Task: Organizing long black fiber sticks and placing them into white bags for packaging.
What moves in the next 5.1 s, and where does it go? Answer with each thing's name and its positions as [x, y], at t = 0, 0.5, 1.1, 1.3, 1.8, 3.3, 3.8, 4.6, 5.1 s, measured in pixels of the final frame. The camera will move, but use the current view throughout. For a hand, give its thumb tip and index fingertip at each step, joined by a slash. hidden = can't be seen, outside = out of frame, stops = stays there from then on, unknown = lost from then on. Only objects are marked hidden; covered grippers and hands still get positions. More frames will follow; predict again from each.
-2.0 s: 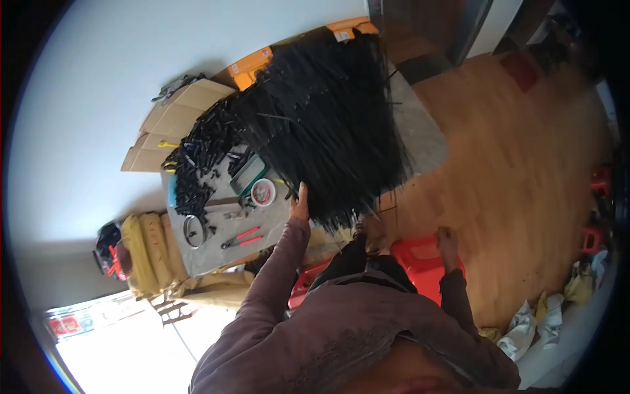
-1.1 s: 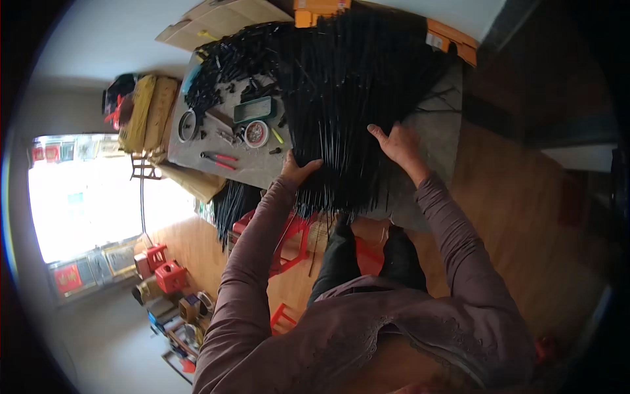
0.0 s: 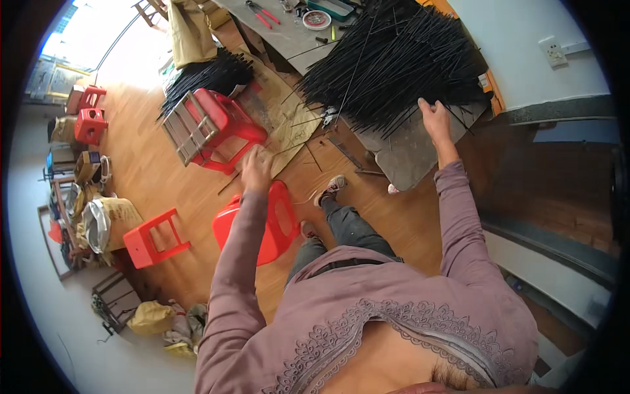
large pile of thin black sticks: [389, 71] [396, 60] stops
left hand: [269, 161]/[253, 149] [278, 316]/[277, 316] [305, 336]/[307, 332] [287, 353]/[291, 349] [257, 361]/[262, 357] [122, 206]/[123, 211] [145, 129]/[147, 133] [187, 123]/[190, 108] [184, 122]/[189, 109]
right hand: [418, 101]/[435, 105] [368, 154]/[371, 140] [326, 279]/[325, 271] [313, 263]/[316, 256] [267, 318]/[270, 311] [222, 258]/[225, 257] [182, 240]/[185, 242] [257, 166]/[259, 169] [265, 163]/[268, 167]

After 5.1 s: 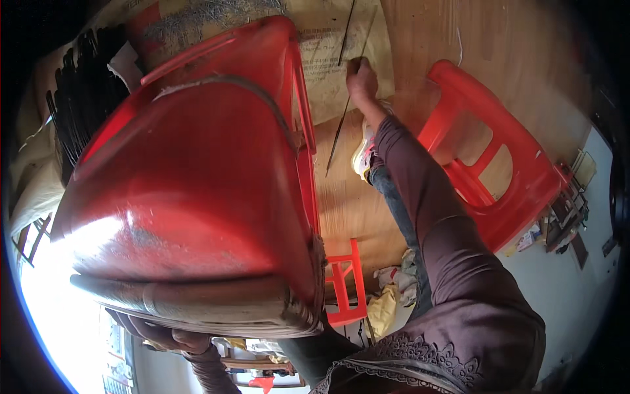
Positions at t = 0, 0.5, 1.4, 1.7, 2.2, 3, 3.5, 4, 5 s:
thin black stick: [342, 120] [360, 155] hidden hidden hidden hidden hidden hidden hidden
thin black stick: [346, 33] [383, 18] hidden hidden hidden hidden hidden hidden hidden
left hand: [179, 345]/[126, 309] [177, 317]/[126, 294] [229, 337]/[231, 328] [198, 344]/[202, 338] outside/[248, 376] outside/[343, 390] [327, 368]/[328, 357] [334, 348]/[337, 341] [220, 380]/[221, 374]
right hand: [340, 61]/[349, 61] [371, 70]/[382, 68] unknown

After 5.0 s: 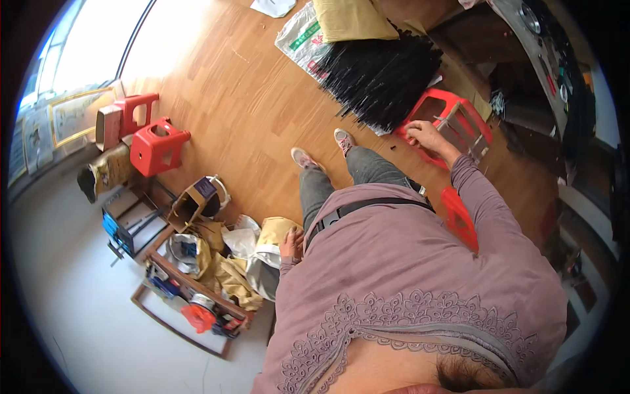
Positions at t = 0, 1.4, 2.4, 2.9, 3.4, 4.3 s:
tan sack with gray lining: [352, 20] [352, 20] [352, 20] [342, 11] [363, 28] [369, 47]
left hand: [290, 230]/[293, 228] [209, 157]/[213, 158] outside outside outside [322, 3]/outside
right hand: [409, 132]/[405, 131] [354, 164]/[354, 163] [367, 156]/[362, 150] [339, 10]/[333, 14] outside [383, 37]/[376, 31]

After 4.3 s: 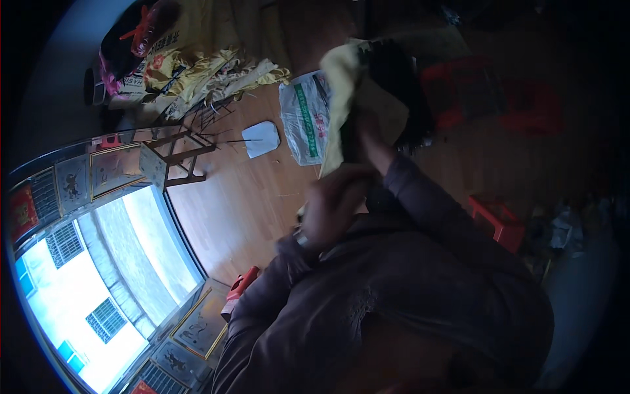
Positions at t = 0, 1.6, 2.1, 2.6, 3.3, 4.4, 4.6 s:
tan sack with gray lining: [359, 113] [292, 182] [282, 199] [254, 224] [303, 217] [293, 195] [258, 211]
left hand: [355, 193]/[357, 164] [263, 205]/[272, 190] [272, 225]/[252, 221] [208, 213]/[203, 202] [270, 213]/[258, 196] [235, 251]/[240, 240] [223, 250]/[227, 237]
right hand: [366, 107]/[357, 109] [329, 152]/[330, 149] [310, 152]/[308, 150] [298, 226]/[294, 225] [294, 211]/[288, 206] [333, 172]/[332, 172] [309, 183]/[312, 180]

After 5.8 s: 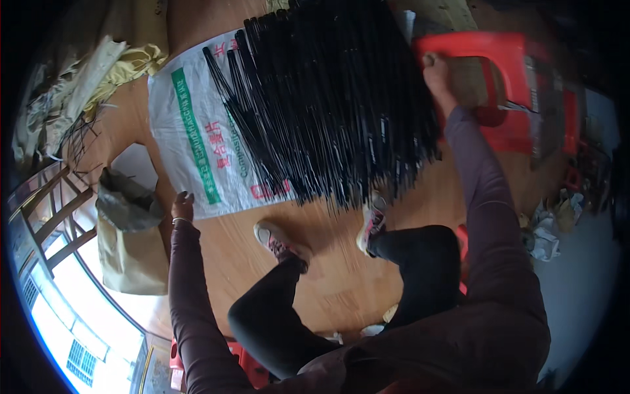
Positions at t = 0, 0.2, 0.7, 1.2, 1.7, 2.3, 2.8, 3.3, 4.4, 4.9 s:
bundle of glossy black ribs: [335, 103] [335, 103] [335, 103] [335, 103] [335, 103] [335, 103] [335, 103] [367, 128] [265, 172] [263, 180]
white woven sack with green stripe: [207, 133] [207, 133] [206, 125] [237, 111] [341, 76] [334, 88] [338, 86] [309, 104] [259, 197] [256, 198]
left hand: [194, 193]/[188, 190] [182, 168]/[169, 170] [186, 168]/[169, 166] [252, 143]/[254, 133] [374, 137]/[373, 129] [378, 141]/[371, 129] [383, 142]/[371, 131] [388, 169]/[371, 155] [258, 172]/[246, 144] [240, 143]/[234, 134]
right hand: [429, 56]/[429, 54] [427, 38]/[427, 37] [422, 48]/[421, 43] [428, 80]/[429, 76] [411, 58]/[410, 54] [392, 44]/[393, 40] [397, 41]/[395, 35] [341, 62]/[337, 55] [233, 131]/[239, 130] [247, 163]/[235, 137]

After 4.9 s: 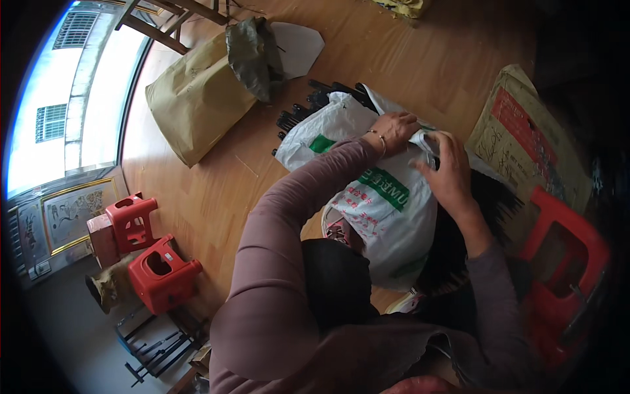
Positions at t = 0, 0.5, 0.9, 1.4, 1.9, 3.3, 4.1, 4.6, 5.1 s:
bundle of glossy black ribs: [399, 182] [403, 183] [407, 176] [378, 171] [377, 171] [328, 191] [332, 178] stops
white woven sack with green stripe: [374, 187] [380, 184] [382, 181] [377, 179] [387, 176] [334, 198] [343, 193] stops
tan sack with gray lining: [212, 91] [212, 91] [212, 91] [212, 91] [212, 91] [212, 91] [212, 91] [225, 142] [236, 150]
left hand: [412, 141]/[417, 131] [416, 146]/[415, 135] [420, 144]/[424, 120] [398, 190]/[404, 190] [346, 150]/[356, 149] [374, 215]/[370, 210] [323, 198]/[315, 195] [251, 145]/[235, 154] [269, 143]/[264, 148]
right hand: [418, 161]/[434, 137] [417, 147]/[432, 141] [420, 154]/[429, 155] [423, 155]/[439, 163] [432, 155]/[451, 168] [334, 175]/[353, 145] [281, 84]/[288, 81] [252, 129]/[250, 133] [282, 30]/[292, 21]

